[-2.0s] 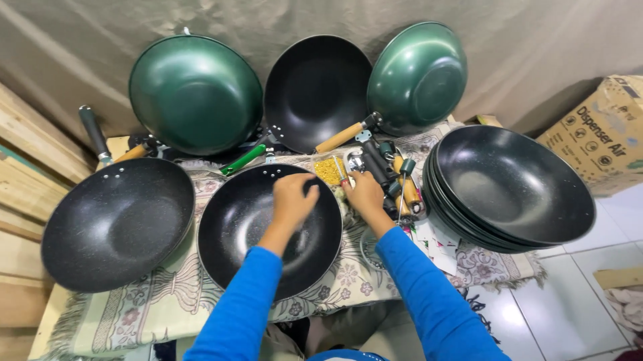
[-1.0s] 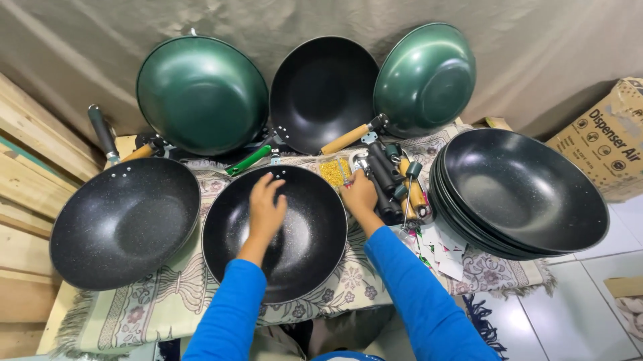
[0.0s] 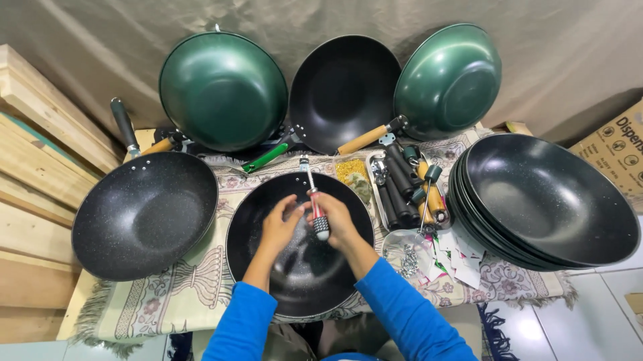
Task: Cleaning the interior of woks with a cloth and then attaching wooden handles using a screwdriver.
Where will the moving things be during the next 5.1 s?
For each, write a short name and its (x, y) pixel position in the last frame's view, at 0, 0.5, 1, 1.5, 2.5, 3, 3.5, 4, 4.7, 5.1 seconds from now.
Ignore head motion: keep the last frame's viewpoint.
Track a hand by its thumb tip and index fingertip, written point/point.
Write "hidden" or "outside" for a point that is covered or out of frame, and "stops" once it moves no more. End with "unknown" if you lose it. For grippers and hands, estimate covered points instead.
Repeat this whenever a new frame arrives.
screwdriver with stars-and-stripes handle: (316, 207) (302, 214) (299, 213) (299, 212) (299, 212) (300, 211) (301, 206) stops
left hand: (303, 209)/(296, 198) (299, 211)/(295, 203) (296, 209)/(295, 200) (296, 212)/(298, 199) (301, 210)/(295, 209) (305, 233)/(298, 219) (315, 228)/(302, 211) (301, 226)/(292, 217) (300, 225)/(293, 209) (300, 221)/(290, 210)
right hand: (316, 195)/(311, 191) (299, 221)/(305, 206) (295, 226)/(297, 212) (295, 223)/(297, 214) (300, 216)/(298, 213) (298, 214)/(298, 213) (300, 219)/(308, 214) (300, 222)/(299, 214) (302, 211)/(302, 215) (299, 213)/(299, 213)

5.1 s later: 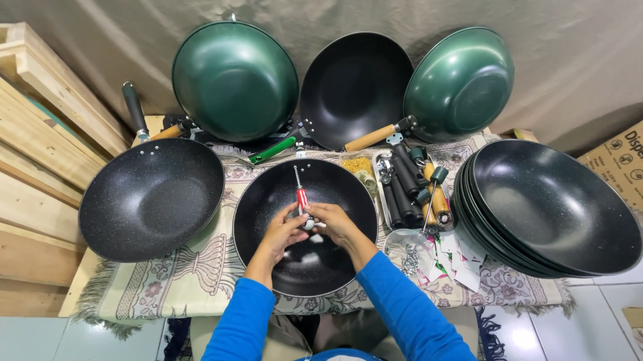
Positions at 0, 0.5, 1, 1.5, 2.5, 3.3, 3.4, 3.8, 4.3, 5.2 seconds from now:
left hand: (305, 215)/(296, 204) (312, 220)/(294, 200) (308, 219)/(293, 199) (310, 221)/(294, 199) (310, 222)/(294, 198) (310, 225)/(298, 198) (310, 227)/(298, 200) (311, 221)/(298, 197) (311, 227)/(297, 201) (306, 216)/(297, 196)

